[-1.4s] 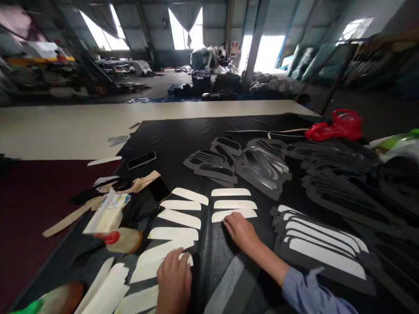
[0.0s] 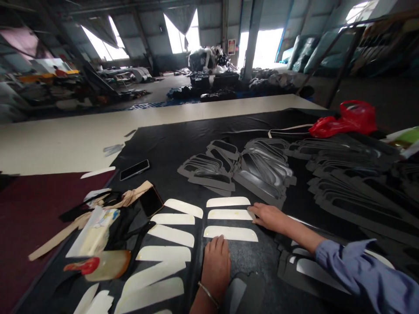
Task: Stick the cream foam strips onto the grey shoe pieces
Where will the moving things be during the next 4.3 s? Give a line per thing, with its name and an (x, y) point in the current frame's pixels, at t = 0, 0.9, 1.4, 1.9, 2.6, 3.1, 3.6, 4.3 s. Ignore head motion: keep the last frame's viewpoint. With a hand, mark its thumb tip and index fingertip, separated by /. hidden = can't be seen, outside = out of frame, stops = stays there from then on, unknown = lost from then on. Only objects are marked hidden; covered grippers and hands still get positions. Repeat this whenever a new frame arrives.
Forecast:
cream foam strip: (230, 215) (239, 215) (242, 249) outside outside outside outside outside
left hand: (224, 253)/(227, 241) (235, 253)/(236, 240) (273, 283)/(258, 253) outside outside outside outside outside
right hand: (254, 221)/(249, 212) (266, 228)/(263, 223) (266, 300)/(279, 285) unknown

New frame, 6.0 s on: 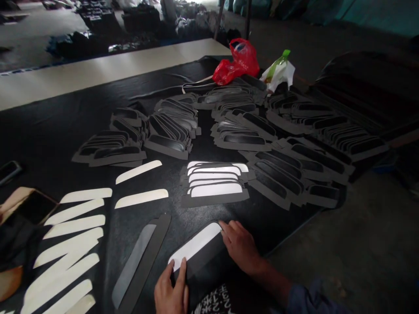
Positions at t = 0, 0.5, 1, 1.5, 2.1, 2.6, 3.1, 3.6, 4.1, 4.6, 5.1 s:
cream foam strip: (195, 245) (197, 245) (195, 246) (194, 246) (193, 247) (195, 247) (193, 248) (194, 247) (191, 252) (188, 254) (187, 255)
dark grey shoe piece: (201, 256) (202, 256) (200, 258) (199, 258) (198, 258) (201, 258) (199, 259) (200, 257) (196, 263) (191, 268) (191, 269)
left hand: (178, 279)/(185, 263) (177, 281)/(186, 261) (178, 282)/(185, 260) (179, 280)/(185, 260) (181, 279)/(185, 260) (179, 272)/(184, 265) (179, 277)/(186, 261) (179, 280)/(186, 261) (179, 279)/(185, 262) (174, 289)/(178, 274) (173, 290)/(176, 275)
right hand: (224, 232)/(219, 224) (225, 233)/(221, 227) (220, 225)/(223, 230) (220, 223)/(222, 227) (219, 223)/(222, 226) (220, 224)/(221, 225) (220, 224)/(221, 226) (220, 223)/(222, 226) (211, 233)/(210, 231) (192, 259)/(185, 254) (188, 260)/(185, 256)

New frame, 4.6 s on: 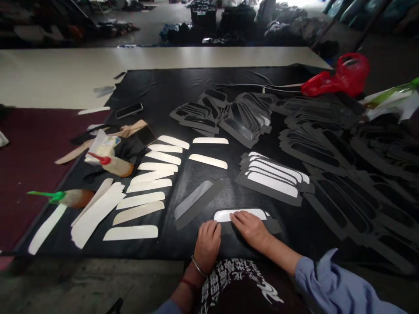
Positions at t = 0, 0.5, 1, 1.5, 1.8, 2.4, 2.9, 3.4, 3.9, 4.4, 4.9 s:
cream foam strip: (237, 215) (237, 215) (237, 216) (237, 215) (238, 217) (240, 217) (250, 216) (243, 214) (258, 190) (260, 194) (260, 194)
dark grey shoe piece: (236, 227) (236, 226) (236, 227) (237, 226) (238, 227) (242, 227) (245, 227) (247, 226) (255, 199) (260, 202) (260, 202)
right hand: (236, 221)/(230, 216) (235, 220)/(231, 217) (236, 223)/(231, 218) (235, 216)/(231, 213) (224, 205)/(220, 195) (244, 216)/(243, 199) (244, 222)/(239, 213) (257, 232)/(246, 208) (266, 208)/(259, 186) (229, 202)/(226, 194) (234, 229)/(230, 219)

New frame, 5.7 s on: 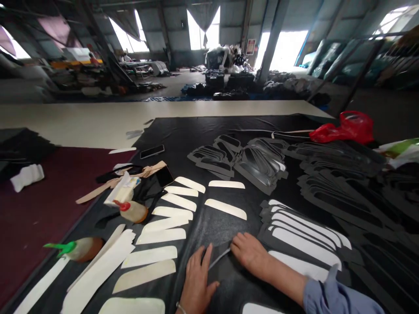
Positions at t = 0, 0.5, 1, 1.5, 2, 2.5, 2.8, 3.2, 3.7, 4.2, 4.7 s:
cream foam strip: (226, 208) (226, 208) (226, 208) (226, 207) (227, 211) (210, 257) (202, 276) (205, 275) (217, 289) (235, 247) (218, 262)
dark grey shoe piece: (225, 264) (238, 262) (235, 261) (235, 261) (235, 261) (235, 261) (235, 261) (235, 261) (235, 261) (218, 265) (222, 274)
glossy grey strip: (221, 256) (238, 247) (237, 246) (237, 246) (237, 246) (230, 248) (233, 248) (234, 215) stops
left hand: (208, 280)/(211, 247) (210, 271)/(212, 256) unknown
right hand: (235, 247)/(235, 251) (243, 203)/(246, 205) (239, 187)/(241, 185) (233, 204)/(236, 196) (234, 218)/(235, 213) (231, 261)/(229, 252) (244, 251)/(237, 244) (236, 222)/(235, 211) (224, 286)/(217, 274) (242, 257)/(243, 248) (230, 266)/(225, 256)

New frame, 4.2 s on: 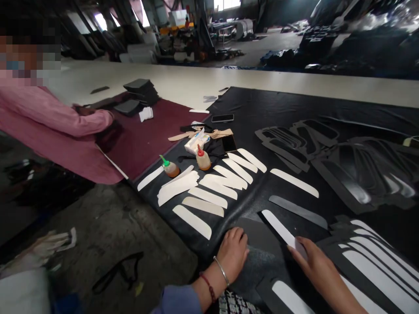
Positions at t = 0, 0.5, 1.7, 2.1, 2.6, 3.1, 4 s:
cream foam strip: (285, 234) (263, 234) (258, 231) (257, 231) (257, 231) (259, 231) (261, 233)
dark grey shoe piece: (255, 236) (259, 245) (254, 245) stops
left hand: (246, 250)/(247, 237) (240, 240)/(242, 241) (242, 236)/(243, 224) (242, 235)/(244, 224) (240, 236)/(251, 229) stops
right hand: (291, 247)/(293, 241) (275, 244)/(272, 234) (269, 241)/(267, 231) (270, 242)/(268, 230) (270, 241)/(268, 231) (276, 242)/(276, 230) (293, 247)/(295, 253)

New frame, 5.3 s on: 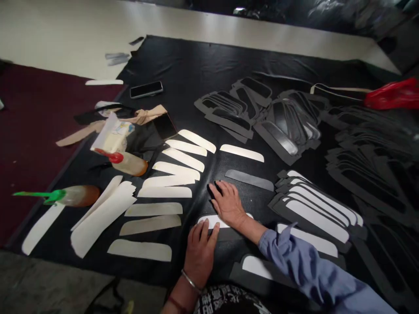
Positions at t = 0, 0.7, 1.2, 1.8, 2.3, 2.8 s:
cream foam strip: (224, 222) (224, 222) (221, 222) (227, 221) (227, 222) (259, 234)
dark grey shoe piece: (226, 234) (227, 234) (224, 235) (229, 235) (229, 234) (260, 249)
left hand: (209, 238)/(219, 225) (211, 237)/(220, 224) (206, 238)/(216, 224) (207, 238)/(214, 224) (207, 229)/(206, 217) (228, 224)/(225, 209)
right hand: (215, 199)/(211, 185) (234, 203)/(229, 190) (220, 206)/(217, 191) (212, 213)/(211, 195) (252, 221)/(252, 218) (302, 253)/(306, 247)

